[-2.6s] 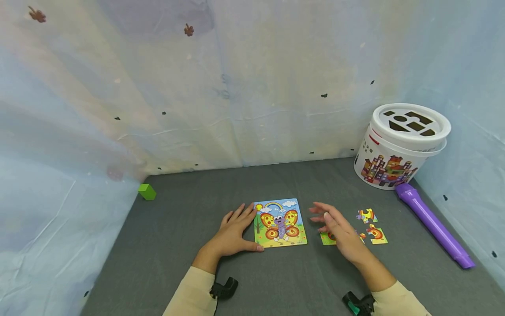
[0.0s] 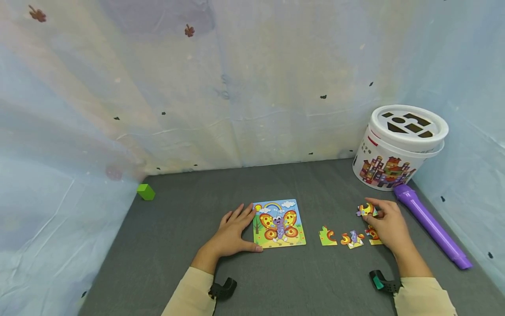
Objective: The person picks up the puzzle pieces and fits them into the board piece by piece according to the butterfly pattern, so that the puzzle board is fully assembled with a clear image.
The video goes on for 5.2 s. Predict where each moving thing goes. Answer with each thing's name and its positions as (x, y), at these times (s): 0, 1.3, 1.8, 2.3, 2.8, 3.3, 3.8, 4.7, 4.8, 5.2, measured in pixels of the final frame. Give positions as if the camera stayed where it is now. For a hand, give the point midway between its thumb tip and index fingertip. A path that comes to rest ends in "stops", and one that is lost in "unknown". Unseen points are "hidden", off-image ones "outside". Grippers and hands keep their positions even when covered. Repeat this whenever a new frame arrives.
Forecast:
yellow and purple wing puzzle piece: (366, 210) (330, 220) (313, 228) (295, 223) (289, 220) stops
right hand: (363, 208) (331, 214) (314, 222) (298, 217) (292, 214) (286, 228) (283, 241) (310, 208) (319, 206) (342, 206)

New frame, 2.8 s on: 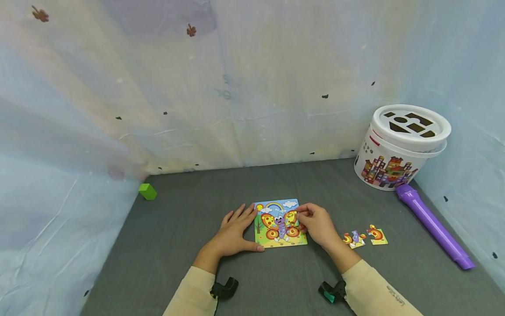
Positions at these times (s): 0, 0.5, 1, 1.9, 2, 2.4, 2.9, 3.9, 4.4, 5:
green corner puzzle piece: (329, 237) (329, 237) (329, 237) (329, 237) (329, 237) (329, 237) (328, 236) (317, 232) (297, 239) (275, 236)
right hand: (293, 214) (287, 228) (284, 240) (312, 208) (320, 206) (343, 205) (326, 230) (316, 231) (297, 239) (277, 235)

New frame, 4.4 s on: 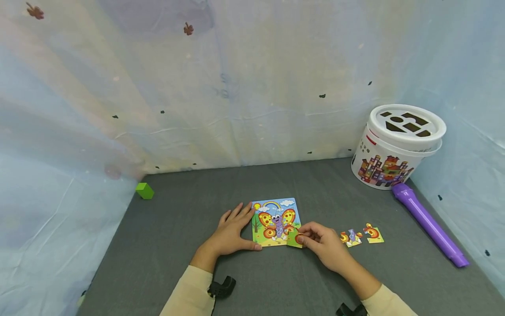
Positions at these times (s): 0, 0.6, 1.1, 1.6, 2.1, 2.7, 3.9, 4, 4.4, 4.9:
green corner puzzle piece: (294, 238) (272, 235) (265, 238) (265, 237) stops
right hand: (294, 237) (275, 234) (265, 234) (264, 236) (265, 233) (262, 234) (262, 236) (263, 238) (262, 250) (266, 243)

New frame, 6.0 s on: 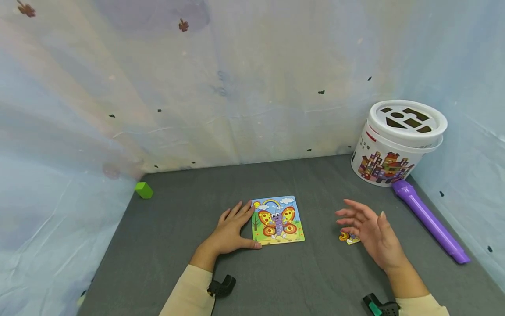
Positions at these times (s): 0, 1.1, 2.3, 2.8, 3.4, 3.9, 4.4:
purple butterfly body puzzle piece: (348, 237) (351, 236) (355, 233) (354, 232) (331, 230) (312, 237) (293, 237)
right hand: (360, 207) (349, 235) (345, 231) (348, 234) (329, 232) (314, 234) (297, 232)

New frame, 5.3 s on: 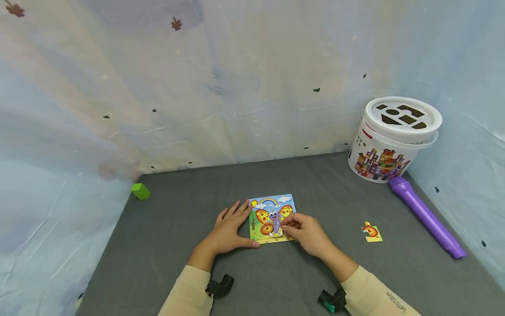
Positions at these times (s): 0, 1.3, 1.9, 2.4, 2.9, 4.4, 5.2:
orange wing corner puzzle piece: (372, 232) (372, 232) (372, 232) (372, 232) (372, 232) (361, 229) (308, 233)
right hand: (278, 228) (268, 247) (291, 230) (344, 208) (376, 200) (358, 227) (308, 230)

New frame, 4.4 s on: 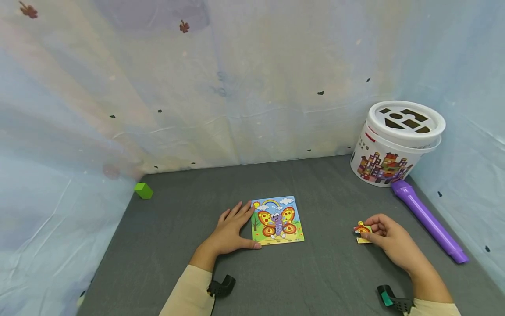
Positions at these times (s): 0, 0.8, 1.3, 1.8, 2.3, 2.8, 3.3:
orange wing corner puzzle piece: (364, 233) (310, 235) (292, 227) (290, 229) (290, 229) (289, 229) hidden
right hand: (360, 230) (310, 232) (292, 225) (291, 231) (290, 246) (289, 246) unknown

